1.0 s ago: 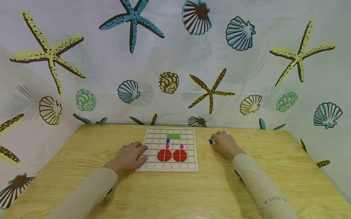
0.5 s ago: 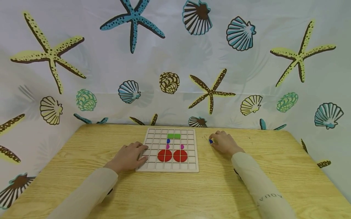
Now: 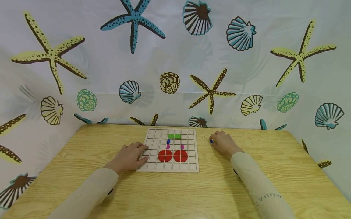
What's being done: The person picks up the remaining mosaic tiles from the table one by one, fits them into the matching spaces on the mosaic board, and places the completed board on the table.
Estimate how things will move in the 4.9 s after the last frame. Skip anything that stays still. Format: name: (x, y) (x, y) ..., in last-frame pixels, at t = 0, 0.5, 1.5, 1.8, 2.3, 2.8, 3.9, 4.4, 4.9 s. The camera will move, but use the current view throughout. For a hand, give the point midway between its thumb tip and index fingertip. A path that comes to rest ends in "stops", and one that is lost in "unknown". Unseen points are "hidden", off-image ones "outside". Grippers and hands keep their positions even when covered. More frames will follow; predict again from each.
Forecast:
blue semicircle mosaic tile: (212, 141) (211, 141) (192, 140) (188, 141) (184, 140) stops
right hand: (198, 139) (197, 138) (180, 138) (176, 138) (173, 138) (172, 138) (173, 138) (177, 137) (186, 137)

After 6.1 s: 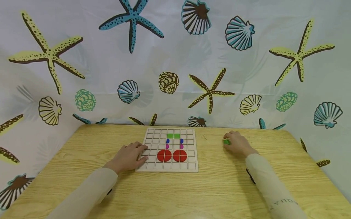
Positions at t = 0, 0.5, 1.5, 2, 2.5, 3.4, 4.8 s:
green square mosaic tile: (227, 142) (226, 142) (226, 142) (226, 141) (216, 141) (196, 139) (183, 136)
right hand: (210, 138) (211, 139) (212, 139) (212, 138) (203, 138) (185, 137) (173, 133)

